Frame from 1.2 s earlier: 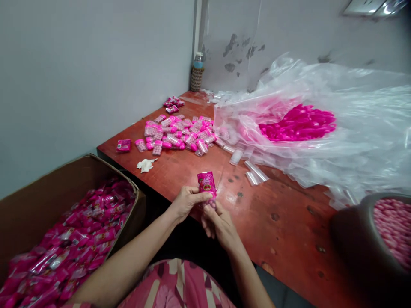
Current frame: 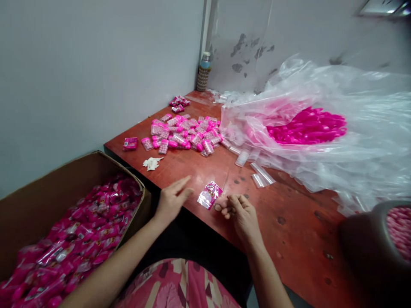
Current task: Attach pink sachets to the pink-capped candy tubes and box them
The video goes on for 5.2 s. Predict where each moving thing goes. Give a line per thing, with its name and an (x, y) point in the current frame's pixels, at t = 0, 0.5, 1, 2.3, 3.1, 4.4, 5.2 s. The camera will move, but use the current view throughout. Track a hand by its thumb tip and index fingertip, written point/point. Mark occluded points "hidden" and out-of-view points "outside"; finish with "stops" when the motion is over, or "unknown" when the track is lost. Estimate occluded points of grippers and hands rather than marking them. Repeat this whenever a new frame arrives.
pink sachet: (210, 194) (213, 194) (206, 189) (202, 175) (211, 179) hidden hidden
pink sachet: hidden hidden hidden hidden hidden (212, 194) (198, 183)
left hand: (191, 189)/(192, 178) (213, 193)/(217, 186) (207, 187)/(209, 192) (203, 174)/(204, 179) (217, 186)/(218, 191) (212, 192)/(216, 186) (199, 182)/(200, 187)
right hand: (231, 196)/(229, 201) (231, 196)/(231, 193) (212, 182)/(212, 176) (208, 194)/(207, 195) (212, 195)/(212, 196) (225, 192)/(226, 189) (206, 157)/(207, 164)

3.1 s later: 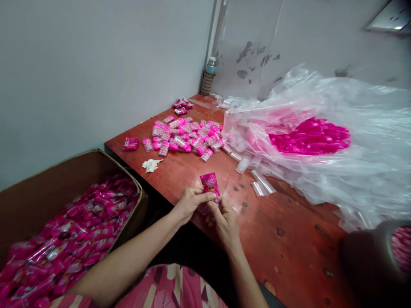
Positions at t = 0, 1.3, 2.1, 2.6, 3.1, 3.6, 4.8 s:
pink sachet: hidden (210, 201) (197, 188) (182, 176) (197, 181) (208, 179) (198, 190)
pink-capped candy tube: (207, 155) (207, 155) (207, 155) (209, 157) (209, 196) (213, 195) (201, 198)
left hand: (216, 194)/(216, 199) (210, 199)/(215, 193) (197, 188)/(198, 193) (180, 173)/(181, 176) (197, 177)/(196, 179) (212, 184)/(212, 189) (201, 202)/(205, 204)
right hand: (210, 202)/(210, 204) (224, 200)/(225, 197) (206, 162)/(207, 169) (207, 155)/(210, 163) (207, 199)/(210, 201) (214, 201)/(214, 203) (212, 203)/(214, 198)

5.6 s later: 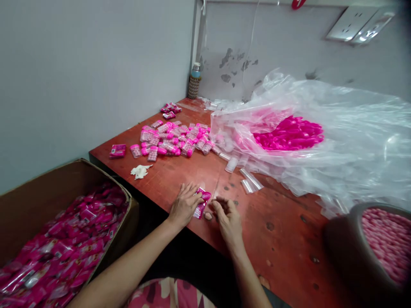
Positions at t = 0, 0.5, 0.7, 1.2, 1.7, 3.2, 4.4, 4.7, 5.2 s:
pink sachet: (201, 203) (198, 197) (192, 190) (178, 179) (184, 178) (203, 190) (178, 198) (173, 204) hidden
pink-capped candy tube: hidden hidden hidden (211, 150) (201, 195) (206, 205) (184, 214) (176, 210) hidden
left hand: (203, 201)/(207, 195) (199, 195)/(198, 204) (193, 189)/(192, 197) (178, 178)/(177, 180) (182, 176)/(183, 179) (206, 202)/(210, 206) (183, 213)/(188, 214) (181, 217)/(184, 223) (141, 204)/(154, 191)
right hand: (214, 202)/(216, 199) (202, 190)/(203, 185) (202, 164)/(202, 165) (212, 153)/(214, 152) (199, 197)/(199, 197) (201, 208)/(206, 205) (190, 225)/(193, 220) (182, 222)/(189, 220) (212, 205)/(212, 201)

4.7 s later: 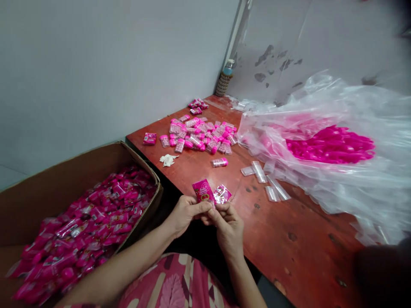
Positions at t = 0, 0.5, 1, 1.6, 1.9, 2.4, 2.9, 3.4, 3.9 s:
pink sachet: (222, 194) (222, 194) (226, 197) (217, 192) (205, 183) (196, 176) (217, 182) (231, 179) (235, 181)
pink-capped candy tube: (220, 163) (220, 163) (220, 163) (220, 163) (217, 163) (236, 171) (226, 199) (228, 197) (228, 197)
left hand: (212, 205)/(213, 211) (178, 186)/(186, 177) (221, 196)/(225, 191) (219, 191)/(218, 197) (207, 186)/(206, 192) (197, 174)/(198, 177) (216, 179)/(216, 183) (229, 185)/(228, 191) (231, 190)/(229, 196)
right hand: (212, 210)/(216, 210) (240, 200)/(239, 197) (242, 203)/(240, 201) (222, 182)/(223, 179) (215, 154)/(228, 157) (234, 175)/(235, 174) (223, 197)/(220, 198) (226, 197)/(221, 202) (228, 198)/(222, 201)

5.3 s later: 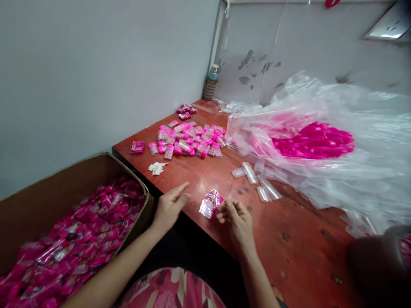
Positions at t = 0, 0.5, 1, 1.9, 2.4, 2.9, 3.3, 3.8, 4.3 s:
pink sachet: (211, 204) (213, 204) (212, 198) (186, 180) (189, 181) (203, 182) (207, 181) (210, 185) (195, 190)
pink-capped candy tube: hidden hidden hidden (219, 178) (217, 185) (210, 199) (213, 198) (213, 199) (198, 197)
left hand: (187, 194)/(188, 183) (213, 200)/(218, 196) (213, 198)/(215, 205) (187, 178)/(187, 181) (189, 178)/(190, 180) (203, 182)/(204, 189) (212, 189)/(211, 193) (215, 193)/(216, 200) (200, 198)/(202, 204)
right hand: (227, 202)/(226, 205) (230, 206)/(231, 203) (218, 196)/(220, 189) (218, 175)/(221, 176) (216, 189)/(216, 197) (210, 203)/(207, 207) (211, 205)/(209, 207) (214, 202)/(210, 201) (207, 201)/(209, 200)

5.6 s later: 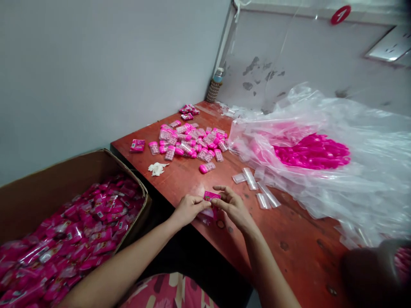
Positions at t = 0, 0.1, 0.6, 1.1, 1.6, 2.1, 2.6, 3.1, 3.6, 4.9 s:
pink sachet: (210, 203) (202, 200) (183, 187) (203, 189) (213, 191) (213, 191) (206, 191) (179, 190) hidden hidden
pink-capped candy tube: (207, 168) (207, 168) (211, 172) (213, 208) (216, 209) (214, 206) (208, 206) (183, 195) hidden hidden
pink sachet: hidden hidden hidden hidden hidden hidden (220, 203) (220, 203) (214, 208) (195, 185)
left hand: (211, 203)/(211, 207) (205, 200)/(205, 205) (184, 183)/(185, 188) (204, 187)/(203, 192) (219, 199)/(216, 205) (220, 201)/(216, 209) (213, 198)/(212, 205) (182, 200)/(189, 200) (214, 207)/(216, 199) (195, 183)/(195, 189)
right hand: (214, 198)/(214, 189) (211, 186)/(209, 182) (211, 174)/(210, 174) (211, 212)/(209, 213) (216, 213)/(212, 217) (214, 212)/(212, 216) (217, 216)/(216, 209) (217, 210)/(218, 208) (232, 213)/(228, 216) (220, 155)/(221, 157)

